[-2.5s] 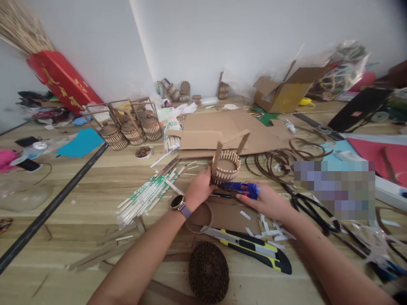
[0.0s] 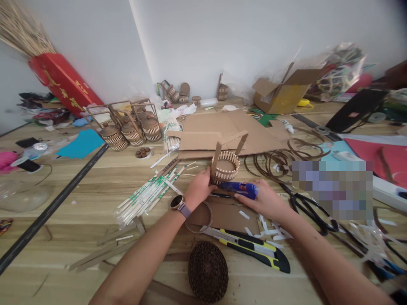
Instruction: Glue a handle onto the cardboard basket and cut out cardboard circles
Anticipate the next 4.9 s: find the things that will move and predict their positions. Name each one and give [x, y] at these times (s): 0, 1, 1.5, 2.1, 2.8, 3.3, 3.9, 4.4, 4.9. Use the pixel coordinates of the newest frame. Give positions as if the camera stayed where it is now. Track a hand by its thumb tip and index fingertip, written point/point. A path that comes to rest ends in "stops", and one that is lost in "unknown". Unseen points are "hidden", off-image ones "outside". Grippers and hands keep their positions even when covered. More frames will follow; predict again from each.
small woven cardboard basket with handle: [225, 167] [226, 167] [227, 168] [227, 165] [216, 169] [212, 168] [207, 166] [206, 165] [204, 163]
blue hot glue gun: [242, 189] [244, 188] [247, 187] [258, 183] [258, 187] [255, 191] stops
left hand: [215, 186]/[217, 174] [215, 186]/[219, 162] [220, 189]/[224, 161] [224, 192]/[220, 162] [222, 203]/[213, 168] unknown
right hand: [235, 193]/[239, 197] [238, 193]/[237, 192] [241, 194]/[235, 184] [248, 192]/[246, 193] [247, 198]/[237, 189] [244, 201]/[239, 200] [242, 200]/[241, 199] [242, 199]/[244, 201] [240, 198]/[244, 201]

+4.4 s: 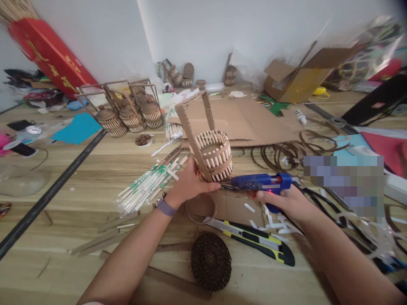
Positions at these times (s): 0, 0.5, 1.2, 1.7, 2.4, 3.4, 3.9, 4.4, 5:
blue hot glue gun: [265, 183] [263, 183] [265, 184] [266, 184] [266, 186] [271, 190] stops
left hand: [224, 186]/[207, 147] [222, 185]/[208, 154] [221, 185]/[208, 160] stops
right hand: [252, 192]/[251, 194] [249, 191]/[251, 195] [247, 193]/[260, 200] [248, 194]/[253, 196] [247, 194]/[250, 196] [249, 200]/[262, 206] [249, 200]/[257, 204] [250, 200]/[251, 201] [248, 200]/[259, 205]

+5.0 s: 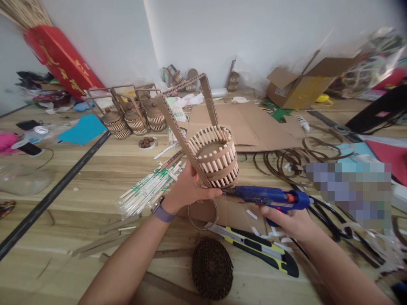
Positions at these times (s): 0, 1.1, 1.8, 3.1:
small woven cardboard basket with handle: [215, 157] [217, 159] [223, 160] [226, 164]
blue hot glue gun: [275, 197] [271, 194] [270, 202] [265, 197]
left hand: [223, 193]/[211, 166] [222, 192]/[212, 160] [226, 189]/[217, 158] [216, 184]/[216, 156]
right hand: [251, 207]/[262, 212] [262, 204]/[258, 213] [268, 217]/[239, 175] [260, 208]/[239, 187]

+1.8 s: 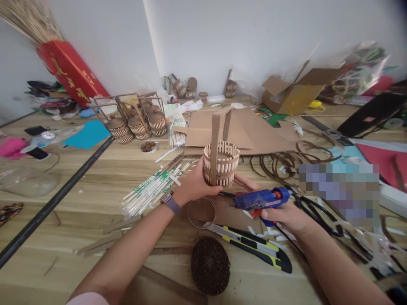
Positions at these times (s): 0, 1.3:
left hand: [223, 189]/[214, 161] [214, 186]/[214, 160]
right hand: [259, 213]/[234, 177] [253, 206]/[235, 188]

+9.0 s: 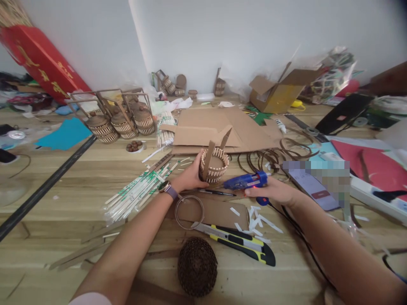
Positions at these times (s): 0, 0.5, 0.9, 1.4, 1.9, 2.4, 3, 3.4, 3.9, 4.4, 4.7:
right hand: [243, 194]/[233, 189] [240, 187]/[245, 194] [238, 188]/[244, 195] [236, 189]/[242, 195] [235, 189]/[238, 194] [235, 189]/[238, 192] [235, 190]/[236, 193] [235, 190]/[236, 193] [236, 190]/[235, 191] [235, 189]/[232, 188] [235, 189]/[231, 188]

